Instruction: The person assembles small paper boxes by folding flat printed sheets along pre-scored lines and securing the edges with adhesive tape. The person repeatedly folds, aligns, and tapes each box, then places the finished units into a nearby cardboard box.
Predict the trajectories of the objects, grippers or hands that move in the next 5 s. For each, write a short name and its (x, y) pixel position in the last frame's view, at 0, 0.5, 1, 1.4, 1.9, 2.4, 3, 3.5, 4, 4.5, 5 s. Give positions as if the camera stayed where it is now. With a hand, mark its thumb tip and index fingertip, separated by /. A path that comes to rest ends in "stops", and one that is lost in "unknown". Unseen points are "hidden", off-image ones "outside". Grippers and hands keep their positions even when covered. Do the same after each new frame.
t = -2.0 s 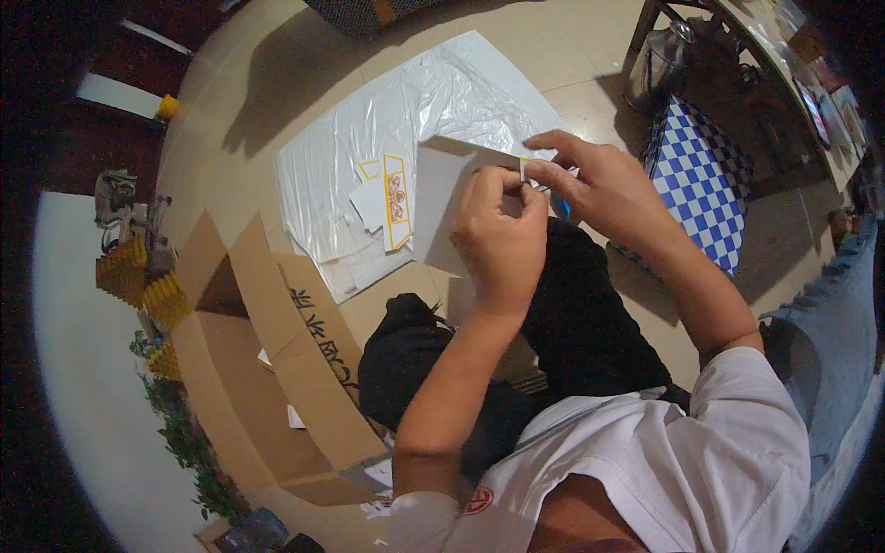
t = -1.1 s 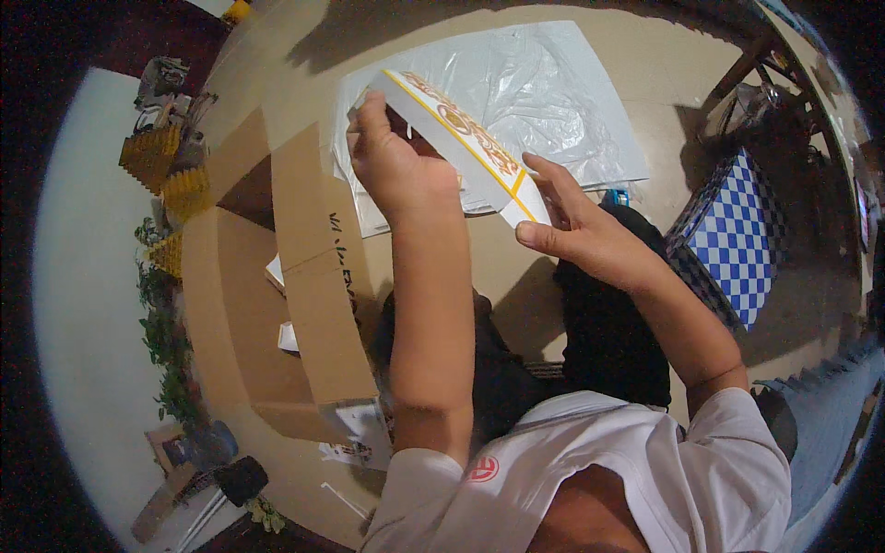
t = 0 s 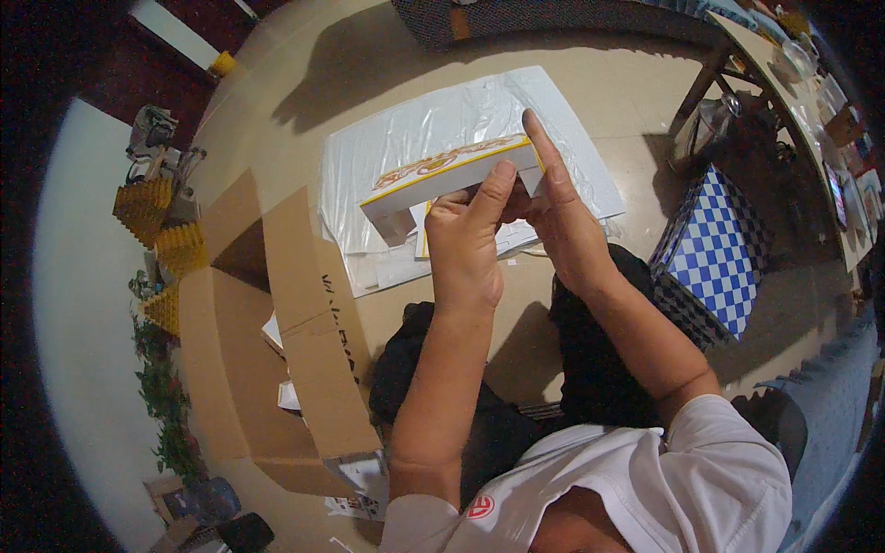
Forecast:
white paper box with yellow ornate print: (449, 174) (454, 175) (476, 206) (499, 194) (506, 197) (494, 193) (463, 180) (429, 196) (411, 215) (439, 151) (492, 139)
left hand: (506, 168)/(508, 168) (509, 168)/(507, 166) (510, 200)/(501, 194) (520, 191)/(512, 199) (529, 197)/(519, 195) (524, 193)/(518, 192) (520, 175)/(515, 176) (514, 186)/(502, 178) (537, 191)/(517, 171) (433, 171)/(438, 145) (488, 206)/(476, 160)
right hand: (554, 166)/(529, 127) (551, 168)/(533, 131) (619, 236)/(618, 232) (602, 262)/(604, 262) (602, 267)/(600, 271) (592, 289)/(592, 293) (556, 178)/(549, 146) (539, 177)/(535, 151) (531, 169)/(524, 157) (567, 156)/(558, 133) (587, 128)/(560, 119)

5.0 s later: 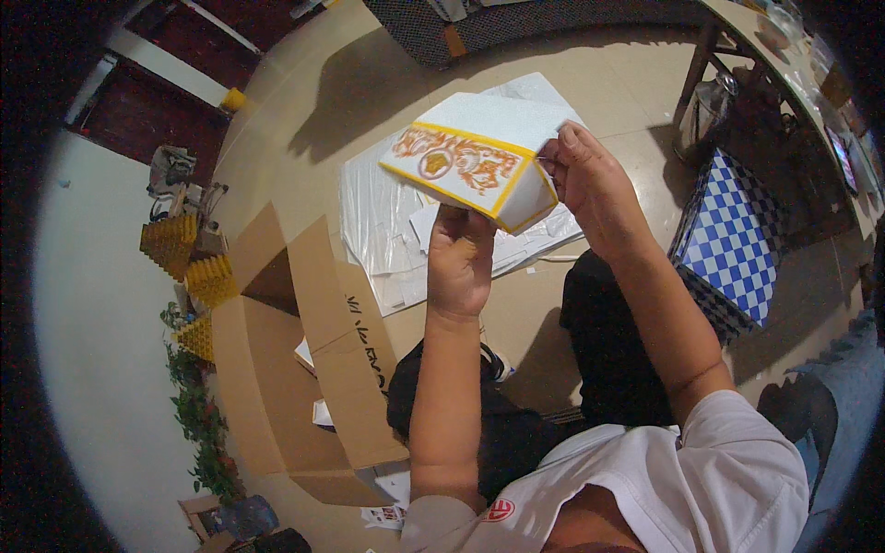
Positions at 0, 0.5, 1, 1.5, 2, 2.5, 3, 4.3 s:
white paper box with yellow ornate print: (477, 156) (520, 220) (580, 284) (567, 279) (549, 268) (549, 252) (561, 256) (545, 222)
left hand: (482, 219)/(467, 178) (518, 214)/(461, 156) (563, 248)/(550, 243) (545, 250)/(544, 244) (543, 233)/(535, 219) (543, 221)/(541, 218) (555, 227)/(552, 221) (524, 222)/(517, 221)
right hand: (562, 133)/(541, 127) (562, 233)/(564, 219) (617, 238)/(595, 219) (581, 215)/(544, 165) (537, 204)/(493, 149) (553, 188)/(536, 188) (559, 204)/(547, 204) (635, 251)/(633, 244)

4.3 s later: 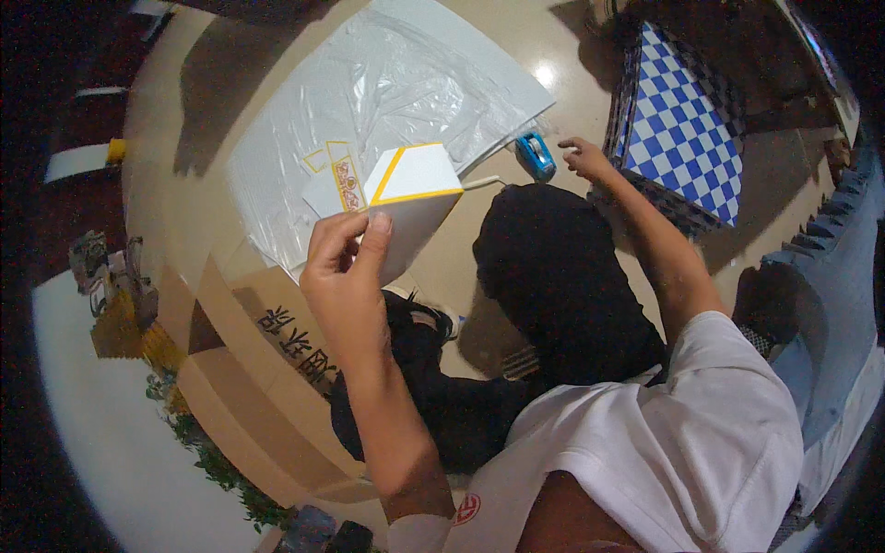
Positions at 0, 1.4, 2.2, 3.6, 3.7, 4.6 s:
white paper box with yellow ornate print: (412, 205) (428, 186) (425, 268) (308, 269) (301, 272) (229, 254)
left hand: (381, 220)/(374, 219) (397, 189)/(393, 191) (404, 233)/(403, 234) (245, 259)/(253, 238) (230, 266)/(238, 242) (240, 269)/(254, 221)
right hand: (563, 155)/(558, 146) (550, 185)/(550, 188) (423, 227)/(332, 196) (395, 106)/(381, 95) (387, 114)/(377, 93) (283, 223)/(273, 107)

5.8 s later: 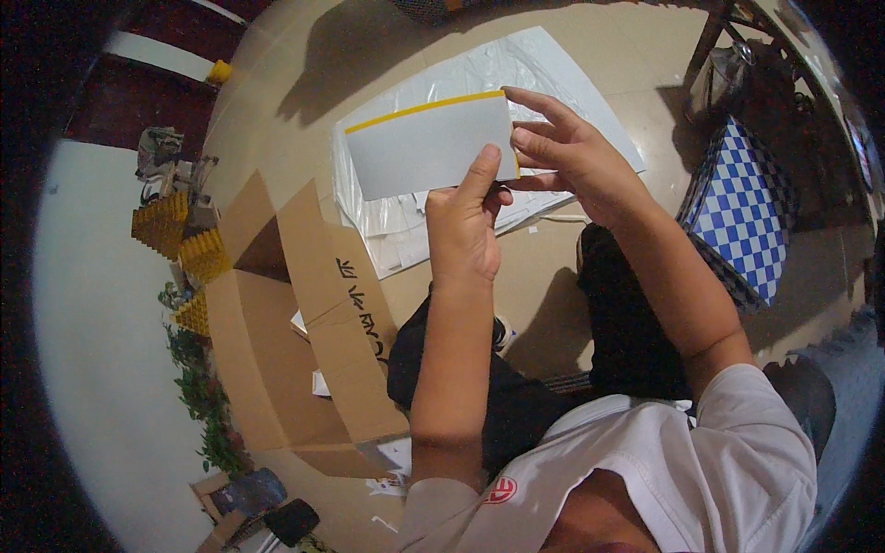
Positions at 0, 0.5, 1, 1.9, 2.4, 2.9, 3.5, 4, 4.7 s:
white paper box with yellow ornate print: (431, 145) (444, 143) (458, 144) (512, 170) (538, 169) (536, 172) (527, 156) (497, 162) (456, 144)
left hand: (490, 149)/(487, 152) (502, 154)/(495, 156) (515, 161)/(512, 169) (545, 189)/(530, 188) (572, 190)/(558, 192) (564, 190)/(553, 192) (562, 176)/(554, 178) (535, 176)/(530, 178) (526, 154)/(524, 155)
right hand: (517, 130)/(509, 99) (528, 110)/(511, 100) (526, 108)/(517, 106) (632, 223)/(631, 218) (624, 221)/(627, 224) (626, 230)/(625, 235) (624, 232)/(623, 238) (627, 241)/(623, 246) (547, 147)/(530, 93)

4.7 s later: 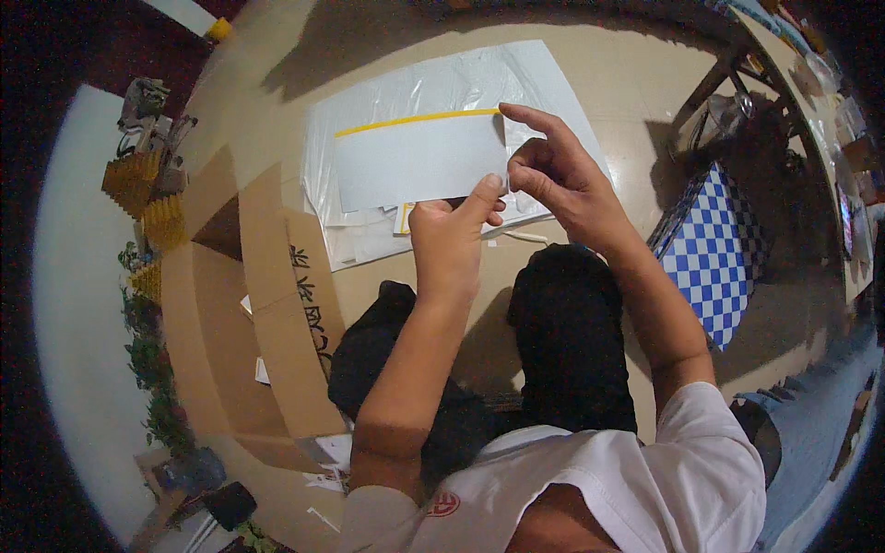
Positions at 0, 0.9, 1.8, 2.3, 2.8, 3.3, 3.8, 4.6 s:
white paper box with yellow ornate print: (422, 159) (376, 134) (407, 136) (408, 138) (478, 137) (470, 124) (415, 131) (409, 124)
left hand: (494, 179)/(492, 180) (477, 179)/(471, 171) (379, 164)/(330, 143) (438, 172)/(338, 116) (450, 183)/(375, 116) (380, 174)/(350, 139) (335, 174)/(298, 135) (324, 177)/(286, 140)
right hand: (517, 177)/(511, 115) (481, 153)/(490, 100) (441, 135)/(444, 131) (443, 142)/(435, 154) (434, 171)/(427, 186) (417, 201)/(409, 187) (535, 90)/(503, 86) (526, 85)/(502, 88)

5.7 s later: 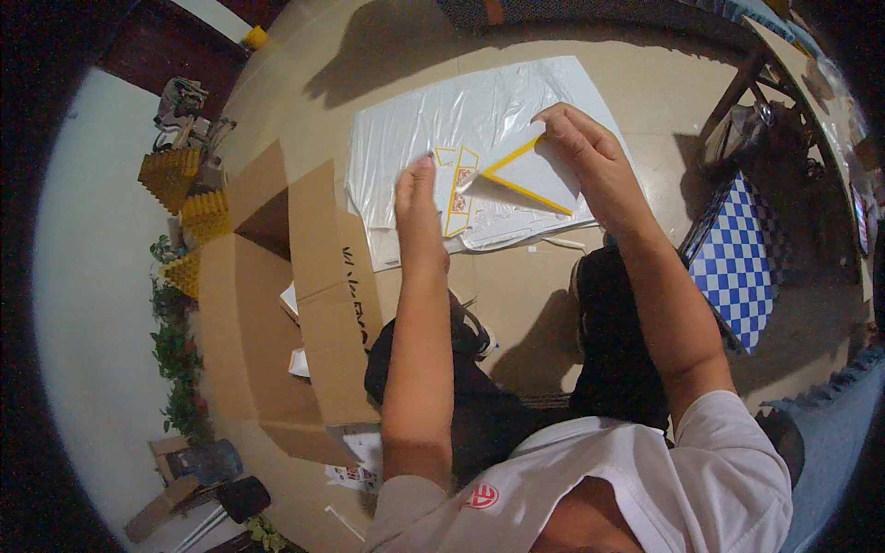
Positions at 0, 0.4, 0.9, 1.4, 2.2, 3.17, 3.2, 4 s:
white paper box with yellow ornate print: (532, 171) (517, 175) (499, 202) (499, 206) (529, 210) (434, 155) (434, 152) (254, 264)
left hand: (437, 160)/(448, 157) (496, 187)/(490, 159) (488, 198)/(476, 181) (492, 203)/(475, 183) (510, 204)/(492, 185) (491, 186)/(483, 184) (490, 186)/(483, 185) (413, 182)/(386, 178)
right hand: (549, 124)/(534, 143) (539, 130)/(524, 137) (504, 187)/(496, 163) (503, 188)/(502, 170) (524, 174)/(510, 179) (520, 178)/(523, 172) (521, 173)/(524, 168) (286, 191)/(284, 179)

